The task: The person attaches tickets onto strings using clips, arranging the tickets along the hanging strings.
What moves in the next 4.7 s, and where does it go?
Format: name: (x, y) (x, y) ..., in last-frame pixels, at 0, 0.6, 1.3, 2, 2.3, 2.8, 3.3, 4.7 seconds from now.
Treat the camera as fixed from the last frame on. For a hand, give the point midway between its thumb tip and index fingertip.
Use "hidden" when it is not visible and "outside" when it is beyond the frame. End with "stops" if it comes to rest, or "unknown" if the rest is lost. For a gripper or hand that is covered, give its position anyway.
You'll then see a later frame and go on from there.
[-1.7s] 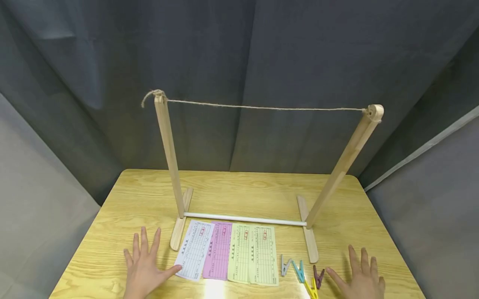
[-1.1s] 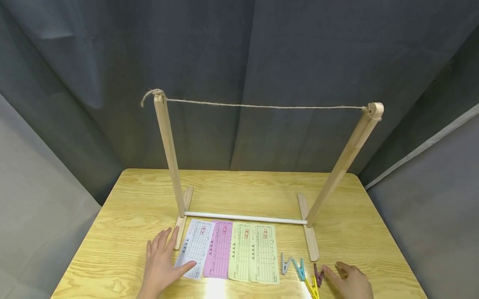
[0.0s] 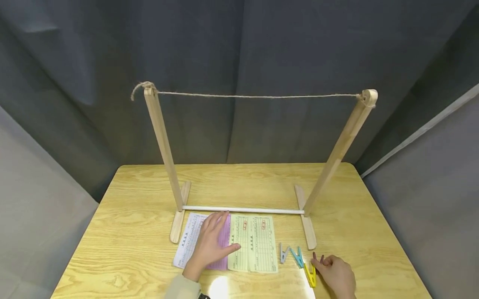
pale yellow paper ticket: (263, 244) (263, 244) (263, 244) (263, 244) (263, 244) (260, 246) (260, 242) (241, 216)
purple clothespin: (318, 262) (321, 260) (316, 251) (312, 231) (310, 229) (307, 228) (303, 221) (297, 201)
left hand: (241, 226) (249, 223) (260, 218) (264, 219) (264, 221) (263, 224) (263, 223) (245, 200)
right hand: (323, 262) (326, 259) (321, 246) (317, 230) (315, 228) (313, 226) (309, 219) (301, 197)

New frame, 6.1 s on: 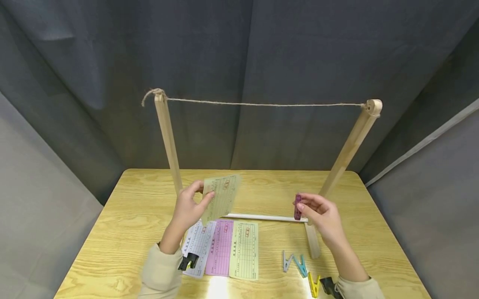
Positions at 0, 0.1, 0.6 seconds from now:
pale yellow paper ticket: (221, 197) (218, 193) (203, 173)
purple clothespin: (298, 207) (298, 204) (297, 191)
left hand: (220, 190) (217, 186) (200, 164)
right hand: (303, 199) (303, 198) (304, 183)

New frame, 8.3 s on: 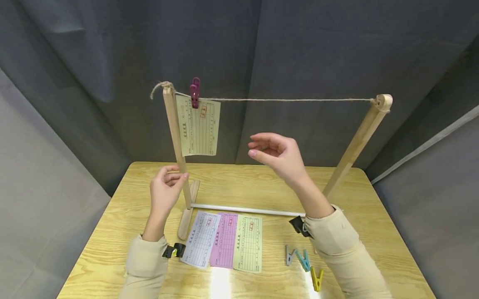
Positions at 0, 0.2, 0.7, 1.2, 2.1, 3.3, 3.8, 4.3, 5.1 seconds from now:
gray clothespin: (289, 256) (289, 256) (289, 256) (289, 256) (289, 256) (283, 248) (282, 240) stops
left hand: (193, 171) (197, 182) (209, 196) (225, 210) (238, 218) (243, 218) stops
right hand: (258, 147) (263, 163) (269, 188) (272, 204) (291, 235) (290, 243) (291, 233) (292, 231) (291, 229)

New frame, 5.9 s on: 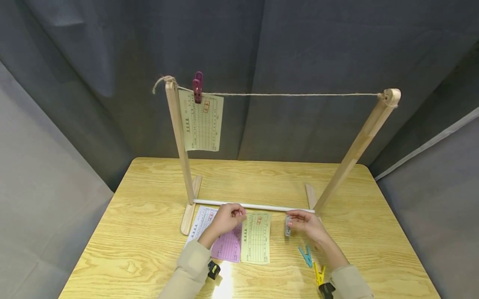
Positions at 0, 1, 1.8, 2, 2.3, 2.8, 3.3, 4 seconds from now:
pale yellow paper ticket: (256, 238) (251, 213) (254, 196) (253, 191) (252, 178) (250, 157) (248, 139) (245, 131)
gray clothespin: (288, 226) (291, 221) (292, 218) (292, 216) (292, 214) (291, 212) (291, 211) (293, 188)
left hand: (253, 214) (249, 194) (246, 176) (245, 169) (241, 155) (238, 135) (237, 115) (234, 106)
right hand: (293, 216) (296, 213) (299, 210) stops

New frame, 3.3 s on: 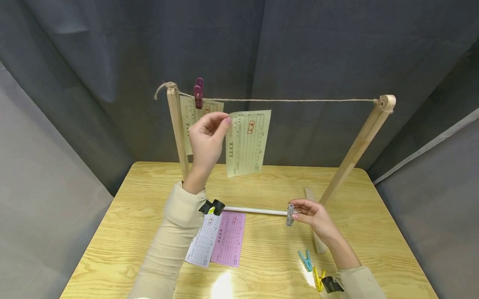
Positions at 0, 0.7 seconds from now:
gray clothespin: (290, 214) (292, 191)
right hand: (296, 208) (299, 185)

